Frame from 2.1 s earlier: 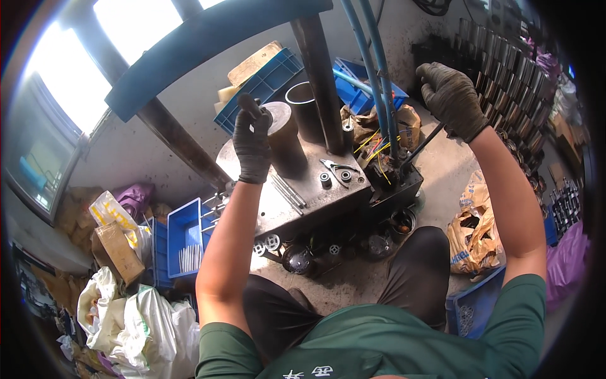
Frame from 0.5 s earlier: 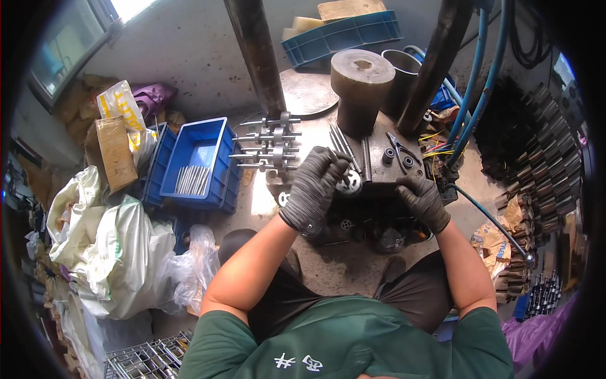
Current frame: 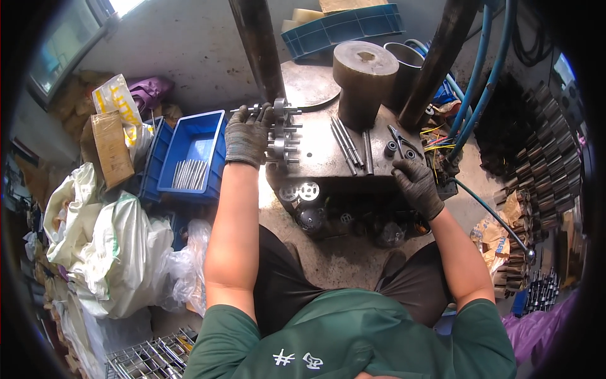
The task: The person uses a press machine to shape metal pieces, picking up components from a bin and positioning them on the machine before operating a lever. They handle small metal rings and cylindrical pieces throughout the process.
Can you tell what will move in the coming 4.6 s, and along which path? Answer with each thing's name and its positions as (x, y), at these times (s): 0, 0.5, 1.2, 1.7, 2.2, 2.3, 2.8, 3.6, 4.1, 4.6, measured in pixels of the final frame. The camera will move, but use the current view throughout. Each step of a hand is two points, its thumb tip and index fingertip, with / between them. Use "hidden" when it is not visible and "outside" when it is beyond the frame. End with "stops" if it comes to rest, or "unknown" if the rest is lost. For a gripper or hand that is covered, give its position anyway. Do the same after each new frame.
thin steel shaft: (342, 150) (340, 143) (331, 155) (376, 178) (377, 182) (376, 182) (372, 186) (325, 168) (315, 155) (353, 168)
small metal bearing ring: hidden hidden (404, 133) (384, 149) (384, 157) (382, 158) (376, 163) hidden hidden hidden
left hand: (241, 108)/(252, 105) (351, 171)/(351, 156) (334, 164)/(335, 160) (380, 206)/(380, 197) (375, 208)/(376, 200) (375, 208)/(375, 199) (368, 206)/(368, 192) (289, 184)/(303, 184) (292, 176)/(302, 174) (295, 177)/(299, 180)
right hand: (397, 173)/(396, 165) (392, 154)/(394, 143) (404, 140)/(403, 134) (391, 154)/(388, 142) (391, 149)/(379, 151) (386, 154)/(375, 154) (379, 160)/(366, 162) (330, 186)/(327, 182) (305, 196)/(306, 187) (312, 194)/(313, 182)

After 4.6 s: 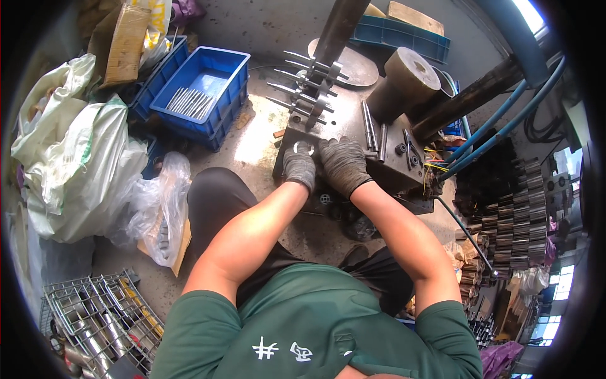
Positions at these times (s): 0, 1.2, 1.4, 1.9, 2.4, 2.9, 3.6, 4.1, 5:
blue press lever with ball knob: (467, 232) (467, 232) (467, 232) (467, 232) (467, 232) (467, 232) (479, 231) (485, 203) (462, 232)
dark steel sleeve tube: (383, 142) (383, 142) (383, 142) (383, 142) (383, 142) (382, 142) (385, 124) outside outside
thin steel shaft: (365, 153) (396, 171) (397, 169) (383, 195) (378, 189) (376, 181) (373, 157) (407, 42) (413, 47)
round slotted metal rotor: hidden (413, 142) (418, 125) (430, 69) (423, 66) stops
small metal bearing ring: hidden hidden (401, 159) (383, 195) (378, 189) (377, 170) (373, 157) hidden hidden
left hand: (303, 142)/(303, 146) (394, 186)/(397, 175) (397, 184)/(401, 177) (385, 220)/(385, 215) (379, 216)/(379, 209) (381, 194)/(380, 192) (375, 175)/(378, 160) (412, 38)/(408, 21) (416, 37)/(426, 31)
right hand: (321, 161)/(326, 151) (408, 147)/(410, 139) (414, 134)/(419, 122) (421, 74)/(435, 60) (443, 81)/(443, 67) (484, 208)/(486, 202) (509, 248)/(513, 243) (523, 172)/(542, 165) (467, 260)/(473, 245)

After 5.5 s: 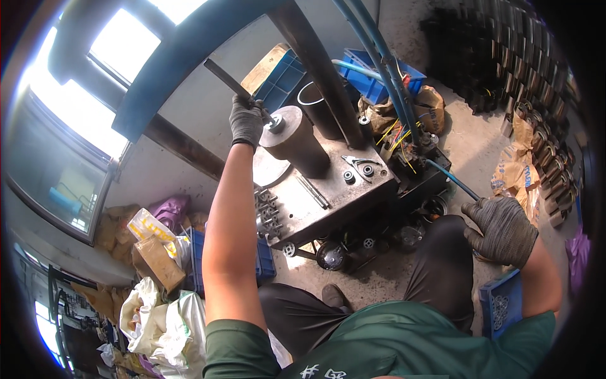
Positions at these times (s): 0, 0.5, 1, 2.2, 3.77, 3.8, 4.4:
dark steel sleeve tube: (227, 80) (228, 79) (230, 81) (239, 77) (247, 79) stops
left hand: (258, 103)/(253, 96) (260, 101)/(254, 96) (259, 101)/(254, 97) (267, 101)/(270, 100) stops
right hand: (471, 232)/(471, 211) (473, 246)/(481, 236) (475, 241)/(479, 226) (482, 231)/(479, 213) (480, 247)/(481, 235) (480, 249)/(482, 237) (485, 245)/(482, 230)

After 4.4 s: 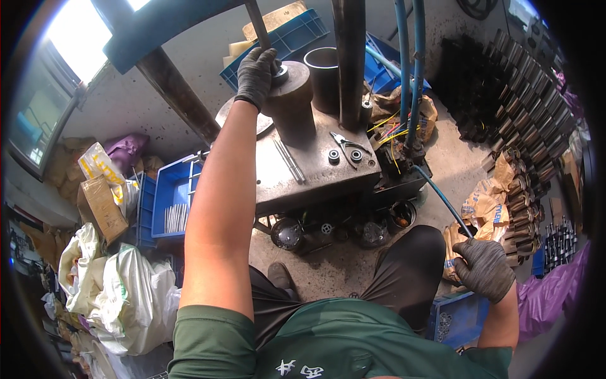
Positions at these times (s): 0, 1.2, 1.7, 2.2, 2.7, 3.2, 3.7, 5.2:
blue press lever with ball knob: (448, 204) (456, 136) (454, 140) (461, 194) stops
dark steel sleeve tube: (258, 26) (260, 25) (286, 57) (306, 173) (306, 168) stops
thin steel shaft: hidden hidden hidden (328, 223) (329, 216) (266, 218) (204, 187) (211, 169)
round slotted metal rotor: (279, 75) (279, 75) (309, 161) (330, 226) (334, 229) (281, 232) (223, 184) (217, 167)
left hand: (273, 49)/(276, 52) (274, 50)/(277, 46) (289, 77)/(285, 64) (320, 189)/(331, 202) (325, 193)/(335, 206) (272, 213)/(277, 212) (193, 182)/(199, 183) (297, 241)/(293, 234)
right hand: (460, 265)/(460, 250) (462, 66)/(470, 42) (455, 74)/(466, 73) (396, 245)/(397, 221) (358, 198)/(354, 193) (349, 189)/(348, 184) (337, 183)/(336, 177) (336, 158)/(338, 152)

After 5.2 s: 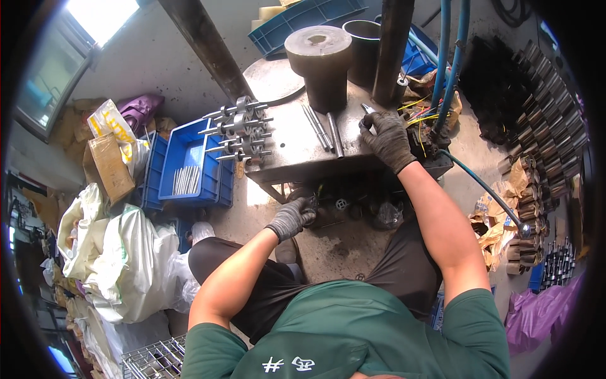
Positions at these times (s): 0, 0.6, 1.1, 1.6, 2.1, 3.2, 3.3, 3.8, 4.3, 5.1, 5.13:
thin steel shaft: (315, 128) (315, 128) (315, 128) (309, 131) (319, 143) (356, 163) (355, 164) (354, 183) (356, 188) (351, 181) (351, 181)
left hand: (312, 213)/(309, 205) (310, 40)/(305, 23) (302, 49)/(298, 35) (314, 161)/(306, 150) (320, 156)/(325, 153) (359, 186)/(359, 182) (357, 186)/(357, 182) (355, 203)/(354, 195) (357, 204)/(358, 196) (352, 197)/(353, 181) (352, 197)/(353, 181)
right hand: (365, 130)/(368, 124) (360, 136)/(362, 131) (361, 133)/(363, 129) (363, 126)/(365, 120) (375, 120)/(372, 113) (358, 137)/(351, 140) (356, 140)/(349, 144) (353, 162)/(348, 167) (356, 161)/(352, 165) (349, 173)/(340, 171) (349, 173)/(340, 171)

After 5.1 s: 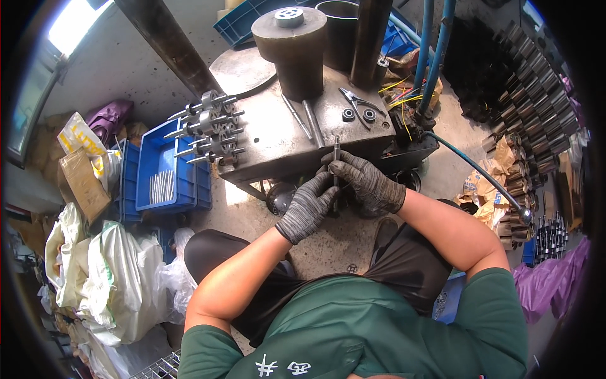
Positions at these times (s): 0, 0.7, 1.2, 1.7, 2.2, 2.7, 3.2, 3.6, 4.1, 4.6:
blue press lever with ball knob: (482, 171) (482, 171) (473, 164) (483, 162) (478, 115) (478, 120) (467, 162) (466, 169) (458, 182) (460, 180)
dark steel sleeve tube: (313, 123) (317, 123) (315, 125) (305, 102) outside outside outside outside outside outside
thin steel shaft: (336, 173) (336, 182) (335, 171) (325, 158) (262, 4) (278, 8) (278, 12) (278, 11) (280, 13) (284, 13)
small metal bearing ring: hidden (333, 173) (328, 155) (319, 141) hidden hidden hidden hidden hidden hidden
left hand: (339, 190)/(338, 172) (342, 189)/(343, 188) (343, 169)/(342, 170) (330, 158)/(330, 151) outside outside outside outside outside outside
right hand: (333, 165)/(323, 163) (370, 162)/(365, 154) (494, 189)/(496, 175) (518, 160)/(523, 146) (493, 46)/(507, 26) (496, 62)/(503, 50) (485, 209)/(489, 183) (480, 220)/(483, 199) (467, 243)/(473, 240) (470, 239)/(477, 238)

